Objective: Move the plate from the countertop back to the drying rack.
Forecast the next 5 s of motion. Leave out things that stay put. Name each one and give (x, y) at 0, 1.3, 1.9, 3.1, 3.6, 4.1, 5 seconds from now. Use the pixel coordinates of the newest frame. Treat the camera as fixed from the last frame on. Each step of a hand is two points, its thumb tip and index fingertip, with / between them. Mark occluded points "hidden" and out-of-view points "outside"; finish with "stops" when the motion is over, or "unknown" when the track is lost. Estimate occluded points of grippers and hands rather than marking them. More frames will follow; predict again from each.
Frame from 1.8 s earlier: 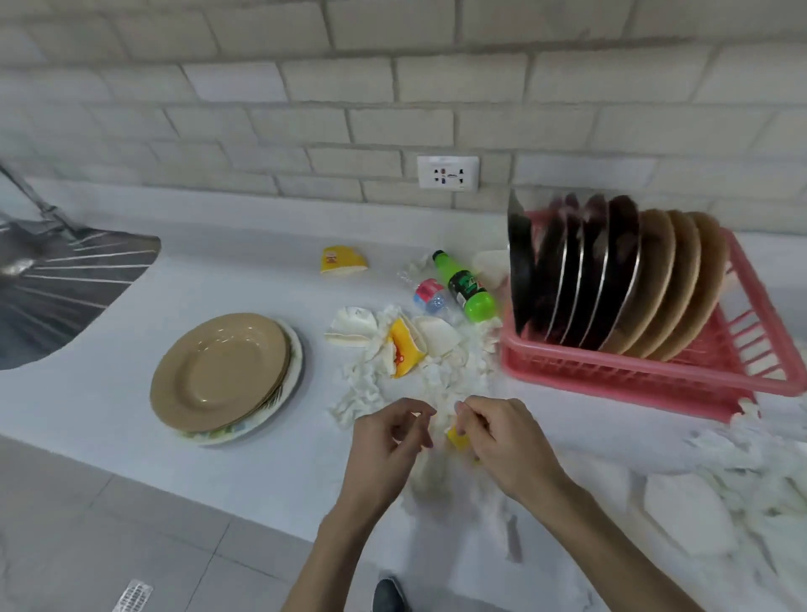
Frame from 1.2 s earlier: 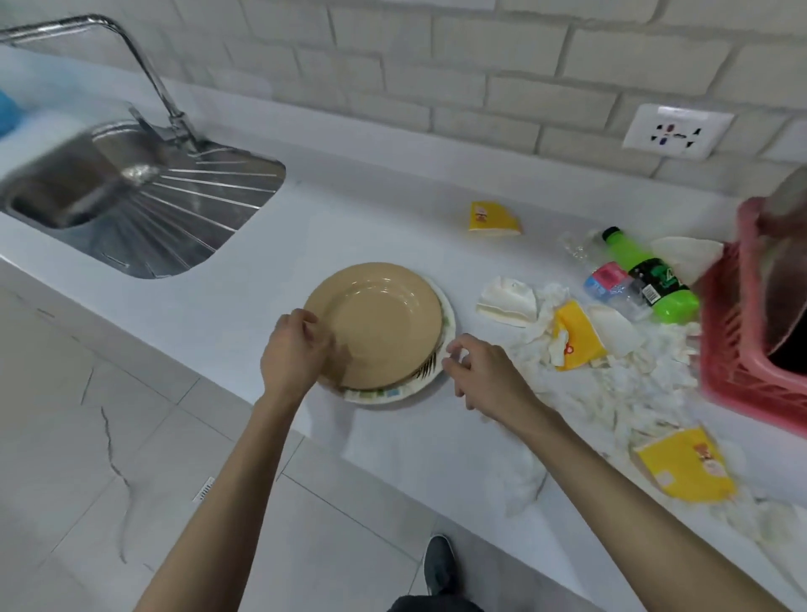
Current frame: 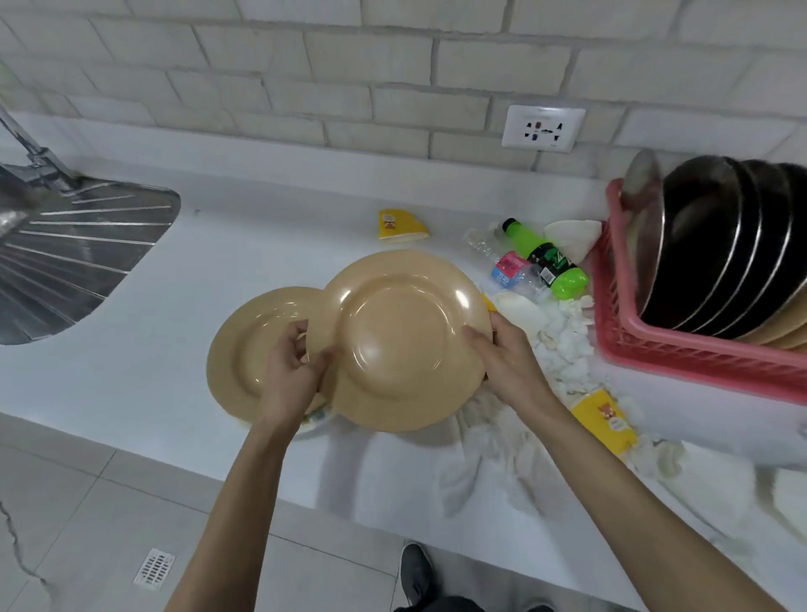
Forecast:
tan plate: (398, 341) outside outside outside outside stops
tan plate: (258, 353) (258, 353) (258, 353) (258, 353) (258, 353) (258, 353) (295, 360)
left hand: (337, 348)/(328, 327) outside outside outside (797, 388)/outside (408, 376)/(420, 378) (232, 379)/(202, 394)
right hand: (463, 328)/(460, 333) outside outside outside outside (495, 343)/(499, 358) (353, 378)/(352, 368)

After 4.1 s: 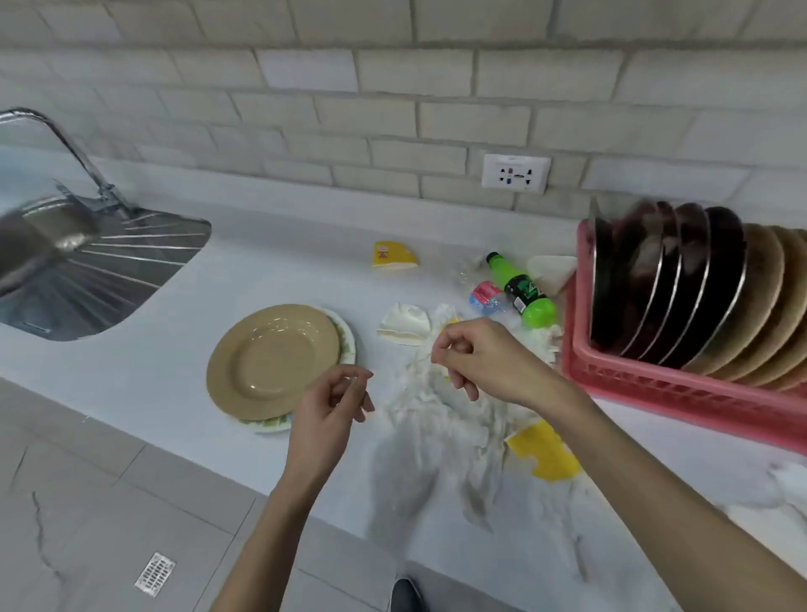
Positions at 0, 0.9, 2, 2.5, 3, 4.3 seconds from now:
tan plate: (274, 361) (272, 363) (484, 391) outside outside outside
left hand: (362, 378)/(371, 381) (230, 379)/(203, 390) (420, 390)/(429, 394) (664, 476)/(654, 443) (795, 449)/outside (769, 445)/(801, 401)
right hand: (438, 353)/(440, 367) (328, 384)/(331, 376) (547, 369)/(531, 364) outside outside outside

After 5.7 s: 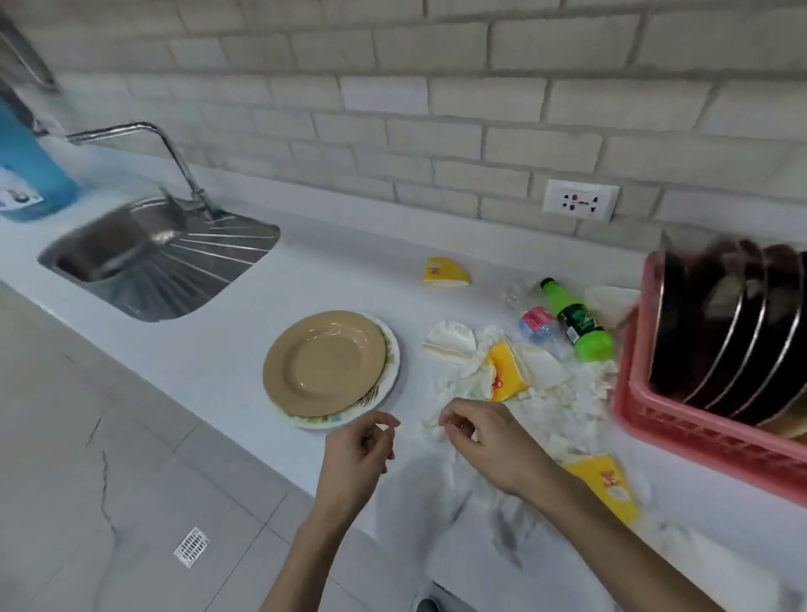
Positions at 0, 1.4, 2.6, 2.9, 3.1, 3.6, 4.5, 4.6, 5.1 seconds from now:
tan plate: (324, 362) (345, 350) outside outside outside outside outside outside outside
left hand: (384, 433)/(400, 434) (289, 346)/(277, 347) outside outside outside outside outside outside (646, 462)/(665, 460)
right hand: (449, 425)/(442, 430) (393, 361)/(397, 343) outside outside outside outside outside outside outside/(801, 378)

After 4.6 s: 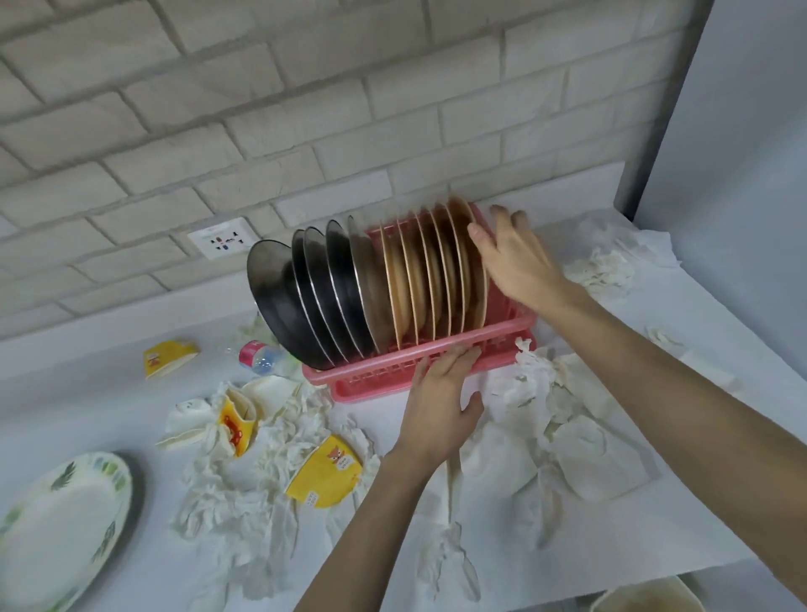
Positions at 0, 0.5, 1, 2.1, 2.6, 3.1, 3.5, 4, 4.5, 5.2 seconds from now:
shiny steel plate: hidden hidden hidden (74, 519) (115, 467) (140, 432) (225, 361) (515, 372) (640, 263) (528, 240)
white plate with leaf pattern: (59, 536) (59, 536) (59, 536) outside outside (34, 526) (118, 433) (278, 457) (451, 484) (528, 479)
left hand: (479, 391)/(481, 346) (276, 450)/(290, 438) outside outside outside outside (74, 506)/(49, 509) unknown
right hand: (476, 224)/(488, 210) (274, 314)/(299, 334) (135, 485)/(129, 483) (138, 483)/(131, 481) (188, 411)/(183, 408) (219, 356)/(214, 351) (316, 258)/(311, 260) (597, 238)/(578, 261) (718, 142)/(708, 152) (535, 179)/(523, 169)

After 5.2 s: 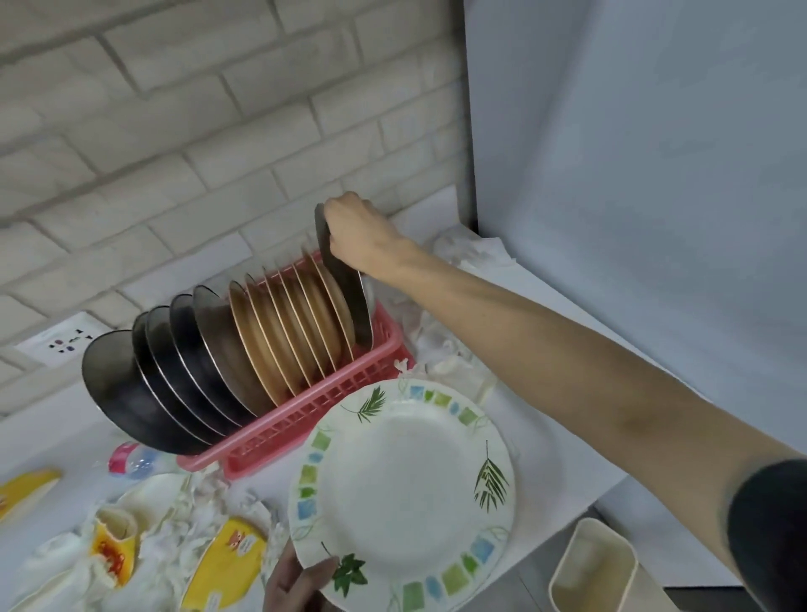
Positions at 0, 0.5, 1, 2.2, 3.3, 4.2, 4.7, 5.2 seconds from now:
shiny steel plate: (347, 280) (336, 295) (329, 298) (339, 291) (335, 297) stops
white plate with leaf pattern: (402, 497) (394, 478) (399, 471) (401, 472) (431, 440) (364, 249) (355, 287) (354, 292)
left hand: (335, 559)/(335, 554) (336, 546)/(325, 496) (337, 545)/(333, 490) (351, 571)/(343, 488) (366, 513)/(359, 447) (353, 413)/(351, 366) (346, 413)/(350, 364) (345, 411)/(350, 365)
right hand: (347, 225)/(339, 218) (329, 251)/(334, 262) (323, 262)/(342, 281) (337, 263)/(330, 251) (446, 347)/(444, 337) (365, 175)/(348, 178) (337, 229)/(326, 217) (344, 250)/(334, 225)

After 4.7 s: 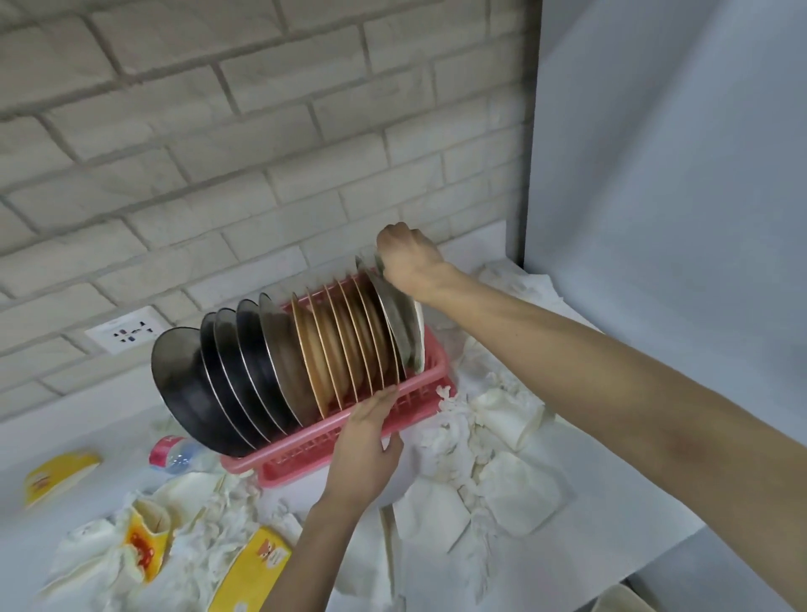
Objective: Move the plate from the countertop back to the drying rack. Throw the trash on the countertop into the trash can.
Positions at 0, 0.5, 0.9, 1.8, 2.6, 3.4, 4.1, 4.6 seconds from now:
flattened white paper cup: (367, 555) (367, 555) (367, 555) (367, 555) (373, 528) (355, 534) (552, 599) outside
crushed hexagonal white paper cup: (431, 515) (431, 515) (431, 515) (431, 515) (413, 523) (417, 520) outside outside
left hand: (390, 434)/(399, 385) (389, 431)/(398, 385) (267, 465)/(274, 445) (256, 505)/(237, 480) (367, 551)/(363, 515) (344, 522)/(339, 508) (563, 594)/(561, 564) outside
right hand: (402, 253)/(391, 240) (406, 273)/(397, 248) (437, 317)/(440, 301) (449, 388)/(445, 362) (413, 540)/(426, 488) (422, 518)/(435, 516) outside outside

